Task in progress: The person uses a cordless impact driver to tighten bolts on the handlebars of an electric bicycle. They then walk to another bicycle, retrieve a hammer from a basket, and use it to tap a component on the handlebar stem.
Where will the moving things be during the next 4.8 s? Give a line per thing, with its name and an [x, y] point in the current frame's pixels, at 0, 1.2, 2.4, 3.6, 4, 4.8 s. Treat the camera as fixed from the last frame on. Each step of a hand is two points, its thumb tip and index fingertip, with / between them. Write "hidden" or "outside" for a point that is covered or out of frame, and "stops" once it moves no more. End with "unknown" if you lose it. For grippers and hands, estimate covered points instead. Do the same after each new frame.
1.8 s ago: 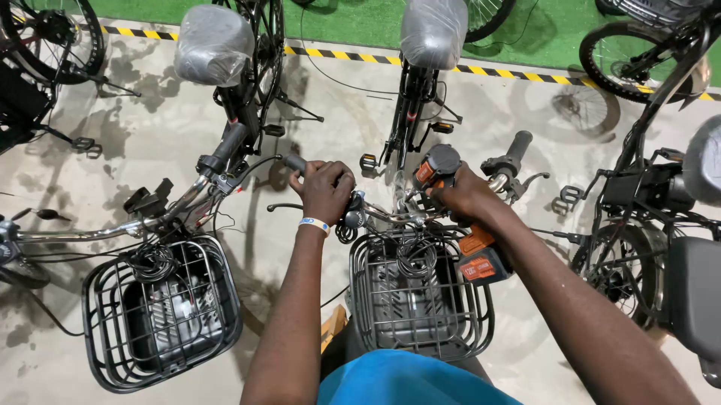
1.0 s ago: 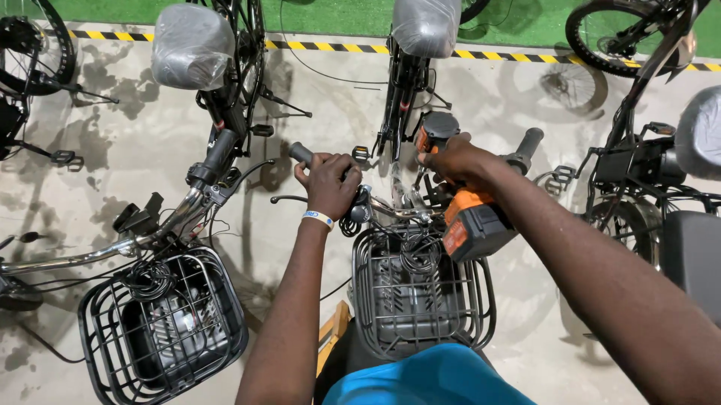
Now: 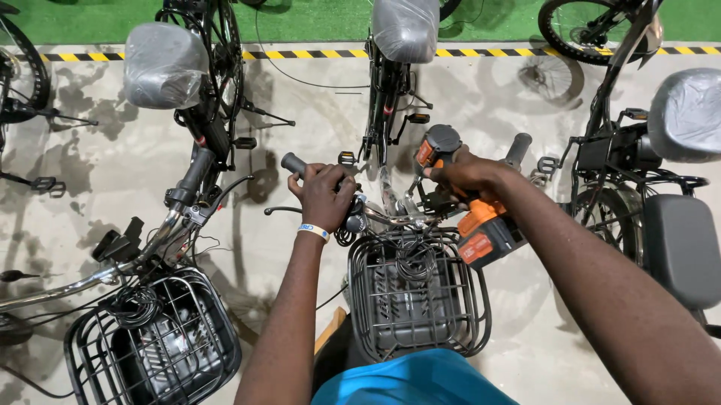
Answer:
orange and grey cordless impact driver: [464, 194] [466, 192] [470, 184] [448, 176] stops
left hand: [350, 179]/[348, 185] [352, 180]/[352, 187] [392, 202]/[402, 212] [377, 186]/[382, 207] stops
right hand: [428, 174]/[453, 165] [426, 171]/[441, 168] [435, 167]/[451, 167] [418, 147]/[428, 152] [414, 154]/[430, 147] [419, 152]/[444, 135]

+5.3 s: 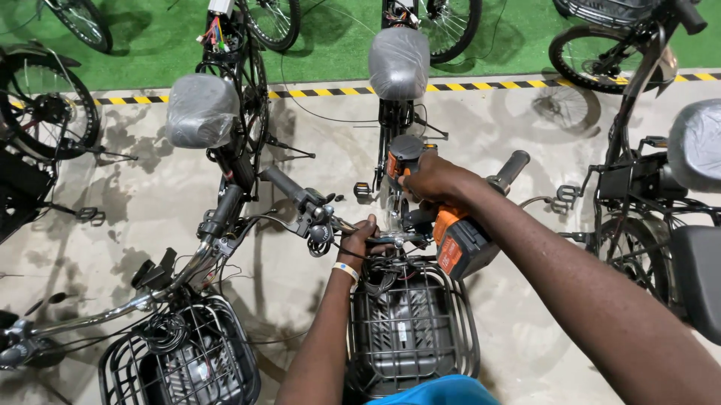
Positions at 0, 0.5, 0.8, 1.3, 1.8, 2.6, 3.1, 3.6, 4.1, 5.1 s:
orange and grey cordless impact driver: [437, 205] [432, 207] [437, 211] [442, 212] [455, 207] [472, 213] [476, 213] [478, 210] stops
black electric bicycle with front basket: [397, 223] [396, 226] [394, 226] [391, 228] [402, 226] [412, 226] [416, 229] stops
left hand: [376, 215]/[380, 232] [375, 219]/[379, 237] [379, 218]/[381, 235] [382, 220]/[385, 235] [387, 217]/[391, 234] [402, 218]/[404, 235] [408, 220]/[410, 234] [407, 220]/[409, 238] [412, 237]/[406, 232] [335, 177]/[300, 171]
right hand: [405, 181]/[429, 165] [405, 180]/[432, 157] [410, 186]/[438, 167] [408, 185]/[434, 171] [419, 183]/[437, 173] [447, 189]/[474, 167] stops

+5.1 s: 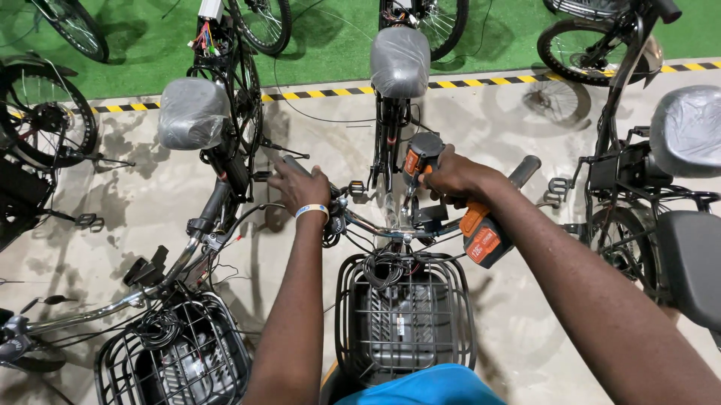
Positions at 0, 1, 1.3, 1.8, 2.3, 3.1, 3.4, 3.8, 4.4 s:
orange and grey cordless impact driver: [455, 196] [444, 188] [451, 189] [446, 195] [442, 193] [452, 197] [452, 196] [449, 194] [436, 195]
left hand: [316, 169]/[282, 165] [299, 179]/[265, 160] [306, 178]/[273, 158] [307, 174]/[272, 161] [289, 167]/[273, 166] [300, 166]/[278, 161] [299, 165]/[276, 163] [297, 167]/[275, 163] [289, 168]/[268, 164]
right hand: [422, 180]/[450, 155] [411, 180]/[435, 151] [418, 179]/[439, 155] [412, 180]/[438, 151] [407, 177]/[434, 148] [424, 184]/[450, 156] [420, 184]/[447, 155] [416, 181]/[442, 153] [400, 183]/[427, 153]

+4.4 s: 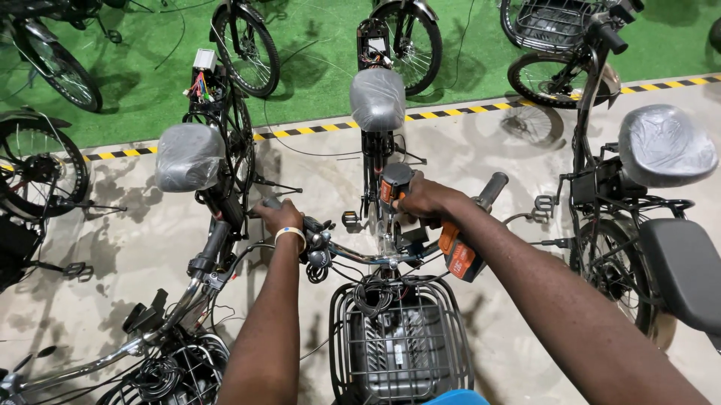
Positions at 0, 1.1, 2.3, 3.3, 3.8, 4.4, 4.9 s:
orange and grey cordless impact driver: [430, 218] [433, 219] [443, 215] [437, 202] [447, 168] [488, 222] [578, 265]
black electric bicycle with front basket: [388, 245] [387, 245] [391, 246] [389, 247] [385, 246] [400, 239] [419, 227]
left hand: [287, 202]/[267, 200] [288, 201]/[268, 197] [298, 199]/[276, 197] [292, 201]/[271, 199] [293, 198]/[274, 195] [322, 195]/[303, 194] [385, 195]/[365, 180]
right hand: [396, 209]/[418, 180] [400, 207]/[425, 180] [410, 208]/[422, 189] [405, 204]/[406, 190] [414, 164]/[413, 149] [461, 202]/[462, 193] [555, 238]/[550, 235]

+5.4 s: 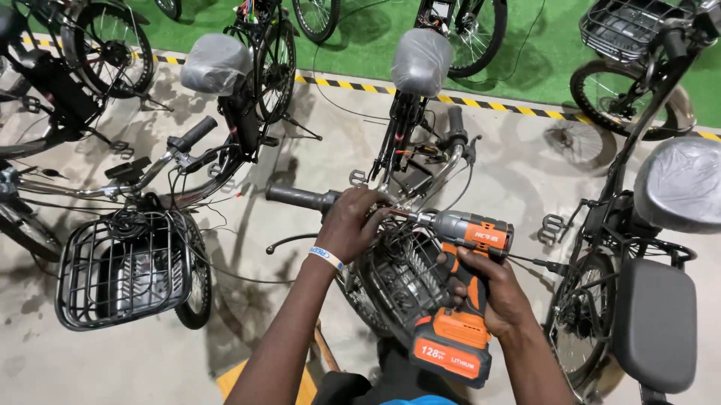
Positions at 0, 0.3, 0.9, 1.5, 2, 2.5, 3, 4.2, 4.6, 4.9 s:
orange and grey cordless impact driver: [464, 286] [502, 372] outside outside outside outside outside outside outside outside
left hand: [388, 210]/[389, 203] [404, 289]/[409, 292] outside outside outside outside outside outside outside outside
right hand: [460, 253]/[452, 247] [498, 340]/[480, 314] outside outside outside outside outside outside outside outside

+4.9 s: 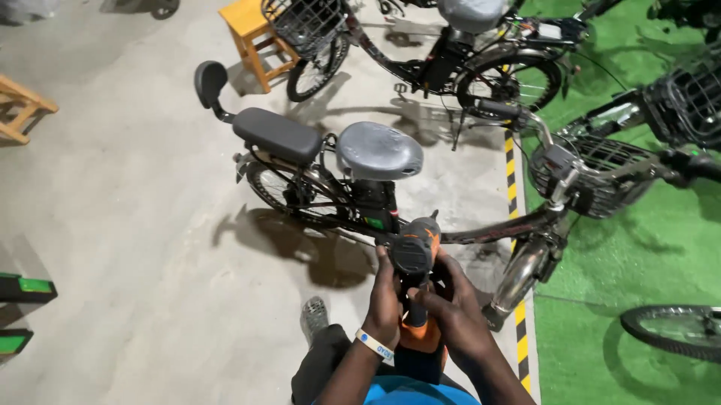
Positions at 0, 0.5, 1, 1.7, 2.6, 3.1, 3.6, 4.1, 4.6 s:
orange and grey cordless impact driver: [417, 288] [215, 224] [98, 139] outside outside outside outside outside outside
left hand: [379, 250]/[424, 246] [201, 200]/[222, 202] [104, 128]/[108, 137] outside outside outside outside outside outside
right hand: [413, 295]/[419, 248] [220, 223]/[231, 199] [120, 112]/[127, 110] outside outside outside outside outside outside

